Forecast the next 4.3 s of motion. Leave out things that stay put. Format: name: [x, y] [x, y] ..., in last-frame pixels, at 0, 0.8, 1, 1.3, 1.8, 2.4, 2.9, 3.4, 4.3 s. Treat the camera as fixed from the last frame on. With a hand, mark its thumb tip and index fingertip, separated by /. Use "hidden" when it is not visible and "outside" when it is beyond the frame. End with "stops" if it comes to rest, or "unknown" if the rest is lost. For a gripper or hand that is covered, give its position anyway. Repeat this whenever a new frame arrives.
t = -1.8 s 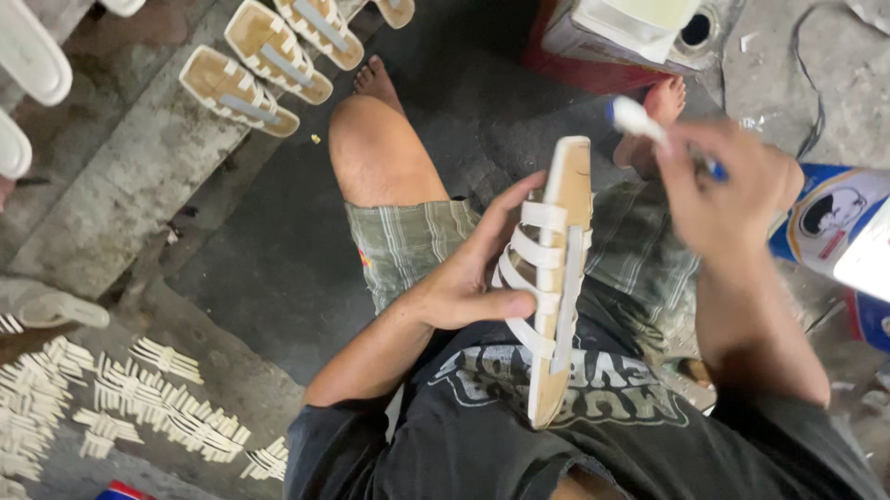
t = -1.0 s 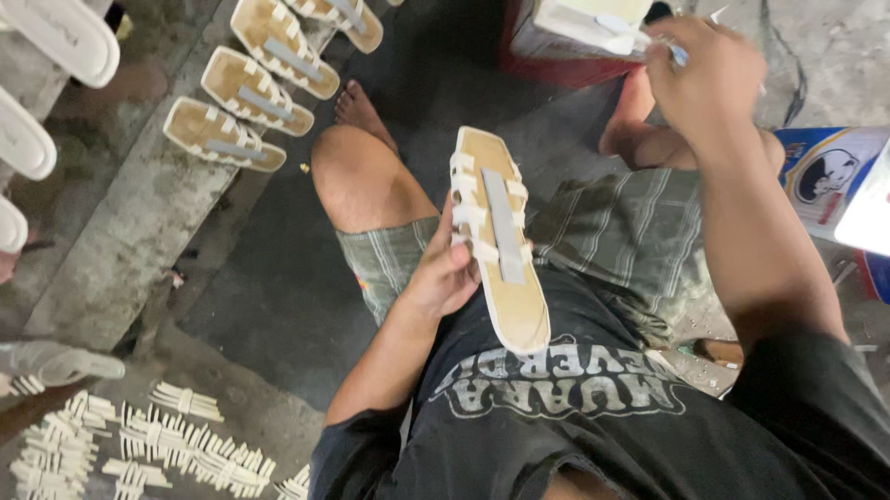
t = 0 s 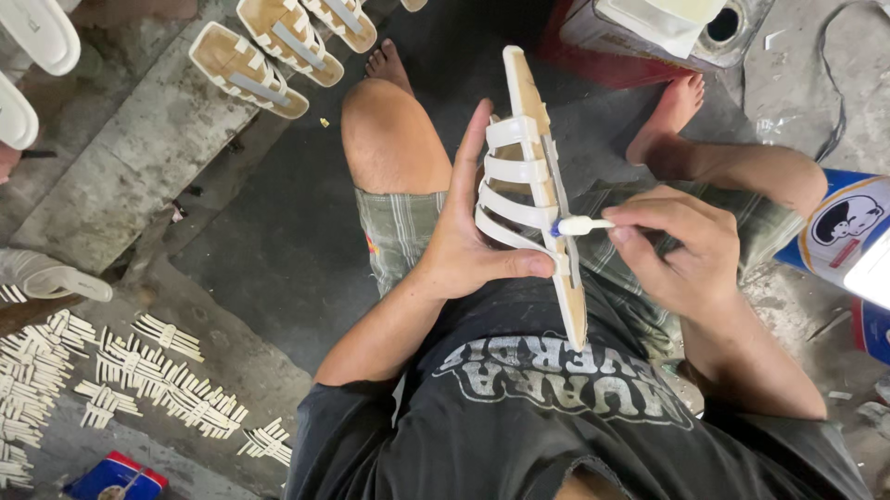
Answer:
white and blue toothbrush: [604, 224] [619, 253] [622, 256] [614, 249] [617, 270] [685, 230] [696, 106] [702, 45] [588, 239]
white strappy sandal with tan underside: [540, 197] [533, 193] [538, 193] [536, 192] [522, 177] [588, 171] [550, 186] [529, 187] [545, 163]
left hand: [547, 272]/[480, 116] [553, 253]/[469, 113] [552, 257]/[476, 116] [552, 255]/[471, 112] [533, 236]/[450, 102] [568, 235]/[544, 140] [561, 216]/[523, 141] [537, 210]/[501, 158] [540, 197]/[535, 200]
right hand: [614, 227]/[615, 213] [637, 252]/[640, 241] [640, 250]/[643, 238] [630, 245]/[635, 234] [629, 267]/[635, 257] [640, 202]/[666, 201] [694, 127]/[707, 107] [689, 52]/[685, 35] [594, 246]/[598, 230]

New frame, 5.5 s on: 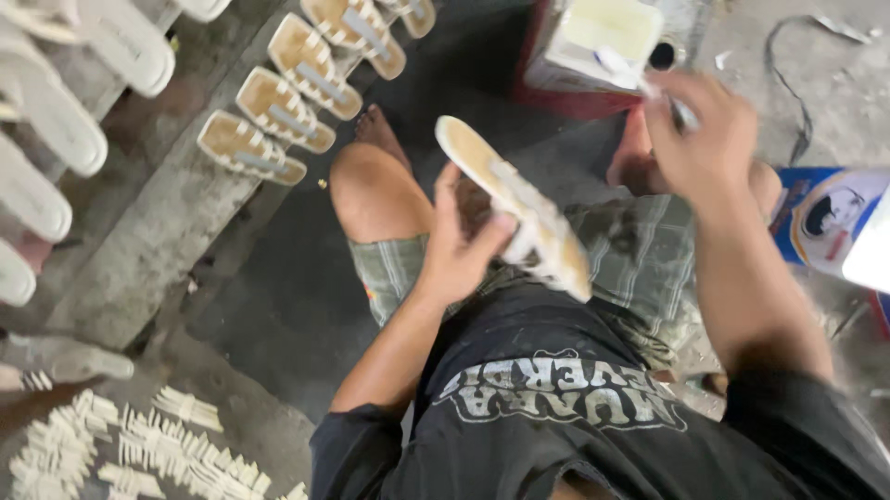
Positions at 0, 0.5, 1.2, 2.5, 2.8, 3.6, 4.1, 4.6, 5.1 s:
white and blue toothbrush: [645, 86] [661, 63] [593, 181] [616, 170] [597, 191] [590, 197] [592, 218] [574, 195] [655, 46]
white strappy sandal with tan underside: [517, 208] [494, 221] [548, 241] [540, 245] [529, 243] [518, 233] [522, 223] [523, 228] [508, 239]
left hand: [507, 218]/[472, 157] [467, 196]/[451, 155] [546, 268]/[545, 196] [531, 235]/[530, 151] [520, 229]/[517, 142] [504, 216]/[492, 132] [510, 219]/[493, 133] [493, 205]/[489, 134] [490, 226]/[482, 194]
right hand: [659, 108]/[656, 92] [660, 72]/[657, 60] [597, 191]/[598, 174] [628, 170]/[631, 158] [609, 181]/[615, 175] [604, 189]/[610, 186] [607, 203]/[613, 200] [591, 189]/[592, 180] [647, 46]/[644, 34]

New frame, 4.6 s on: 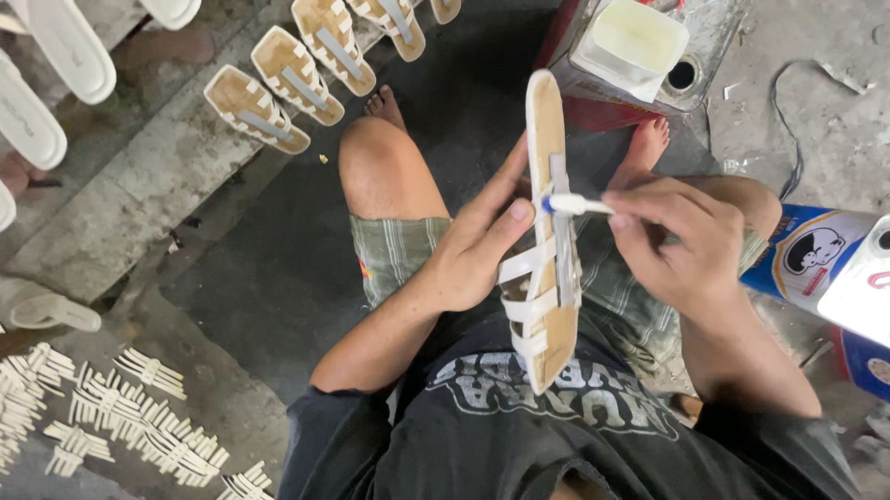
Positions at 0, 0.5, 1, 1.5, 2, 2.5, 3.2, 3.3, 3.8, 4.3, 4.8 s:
white and blue toothbrush: [601, 207] [685, 74] [636, 168] [584, 233] [591, 261] [589, 273] [594, 278] [592, 288] [598, 284] [599, 292] [604, 294]
white strappy sandal with tan underside: [549, 233] [537, 241] [508, 201] [521, 216] [519, 217] [521, 219] [520, 220] [517, 220] stops
left hand: [524, 207]/[526, 135] [504, 229]/[497, 196] [496, 215]/[495, 207] [524, 251]/[520, 237] [525, 252]/[521, 238] [527, 255]/[523, 240] [525, 250]/[521, 238] stops
right hand: [619, 203]/[622, 194] [678, 73]/[676, 61] [642, 181]/[641, 165] [595, 234]/[598, 224] [601, 258]/[599, 247] [598, 267]/[599, 259] [603, 276]/[608, 266] [601, 283]/[606, 275] [608, 281]/[613, 275] [614, 288]/[611, 280] [619, 285]/[617, 278]

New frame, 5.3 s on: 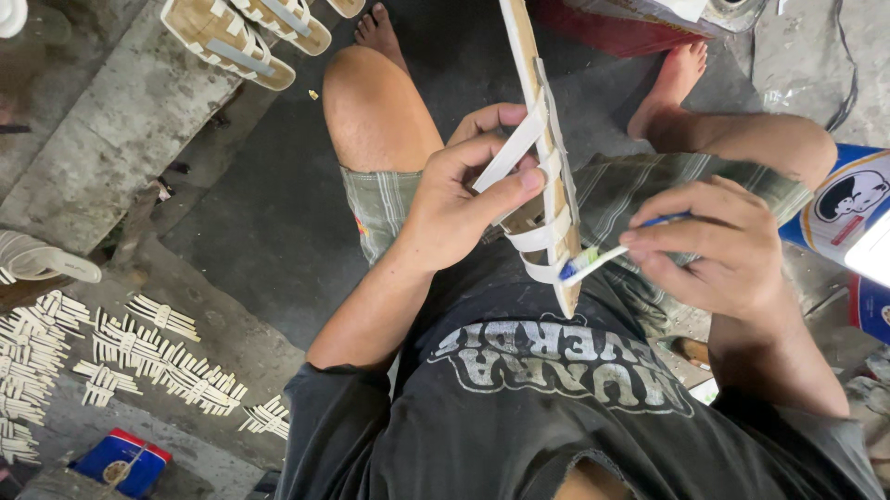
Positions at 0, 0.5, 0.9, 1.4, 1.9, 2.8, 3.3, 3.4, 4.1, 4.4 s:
white and blue toothbrush: [616, 251] [622, 225] [661, 128] [785, 85] [764, 37] [552, 128] [543, 148] [529, 150] [518, 151] [537, 149]
white strappy sandal with tan underside: [542, 150] [529, 133] [558, 147] [624, 117] [580, 129] [154, 104] [181, 86] stops
white strappy sandal with tan underside: [44, 260] [44, 260] [44, 260] [44, 260] [44, 260] [44, 260] [44, 260] [44, 260] outside [31, 302]
left hand: [533, 184]/[536, 171] [513, 177]/[515, 165] [532, 197]/[498, 114] [595, 273]/[599, 209] [505, 191]/[531, 59] [221, 102]/[142, 121] [203, 151]/[143, 173] [161, 186]/[110, 213] [29, 317]/outside [209, 275]/[202, 271]
right hand: [636, 245]/[638, 235] [630, 231]/[629, 216] [631, 150]/[625, 159] [714, 100]/[729, 39] [669, 101]/[687, 83] [522, 128]/[536, 132] [506, 137]/[525, 148] [489, 147]/[506, 156] [485, 164]/[503, 166] [494, 158]/[511, 159]

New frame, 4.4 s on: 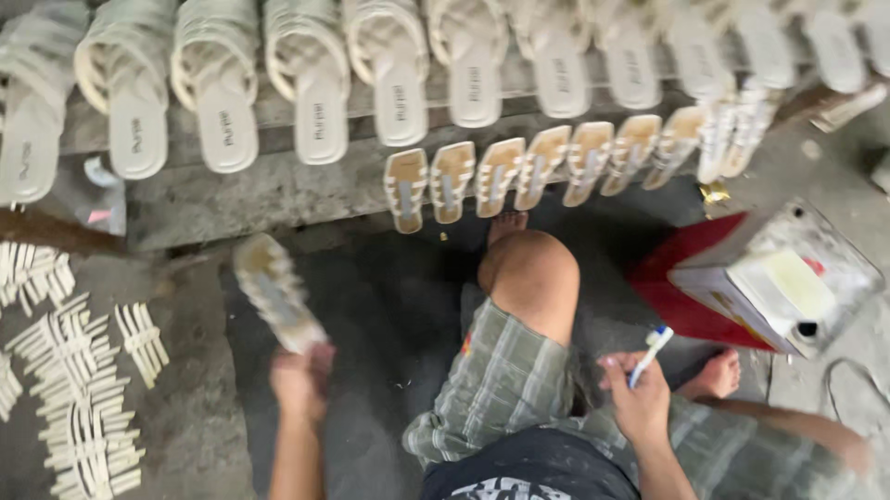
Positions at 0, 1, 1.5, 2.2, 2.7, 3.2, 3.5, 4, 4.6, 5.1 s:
white and blue toothbrush: [645, 360] [756, 367] [752, 364] [747, 369] [766, 378] [782, 347] [874, 346] [809, 314] [818, 341] [801, 388]
white strappy sandal with tan underside: [278, 294] [719, 303] [714, 303] [709, 308] [715, 299] [711, 302] [718, 321] [713, 319] [727, 310] [773, 311]
left hand: [315, 340]/[310, 333] [642, 377]/[602, 319] [635, 348]/[582, 281] [630, 339]/[562, 261] [656, 311]/[581, 230] [711, 246]/[728, 234] [723, 299]/[702, 250] [734, 358]/[709, 272] [742, 357]/[726, 266] [754, 375]/[795, 356]
right hand: [609, 353]/[620, 359] [702, 365]/[729, 378] [701, 367]/[728, 380] [696, 372]/[722, 384] [712, 385]/[745, 391] [750, 365]/[752, 366] [874, 350]/[886, 346] [806, 314]/[801, 304] [831, 357]/[829, 348] [804, 392]/[813, 382]

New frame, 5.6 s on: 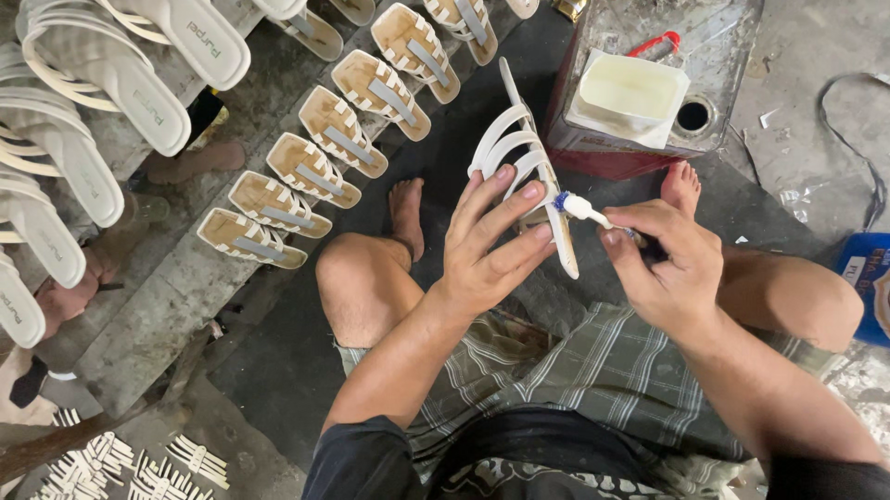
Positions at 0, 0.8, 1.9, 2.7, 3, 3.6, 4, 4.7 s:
white and blue toothbrush: [602, 219] [593, 234] [595, 229] [596, 231] [596, 239] [566, 204] [630, 95] [618, 189]
white strappy sandal with tan underside: [534, 167] [547, 198] [553, 222] [553, 260] [546, 261] [509, 241] [509, 247] [533, 242]
left hand: [556, 239]/[544, 230] [563, 259]/[533, 206] [561, 290]/[530, 176] [542, 281]/[533, 171] [536, 273]/[530, 167] [450, 197]/[486, 156] [460, 179]/[496, 163] [495, 191]/[516, 142]
right hand: [611, 231]/[618, 221] [597, 235]/[606, 227] [604, 232]/[608, 220] [605, 229]/[609, 217] [608, 232]/[612, 223] [591, 211]/[592, 198] [634, 94]/[629, 89] [635, 195]/[631, 182]

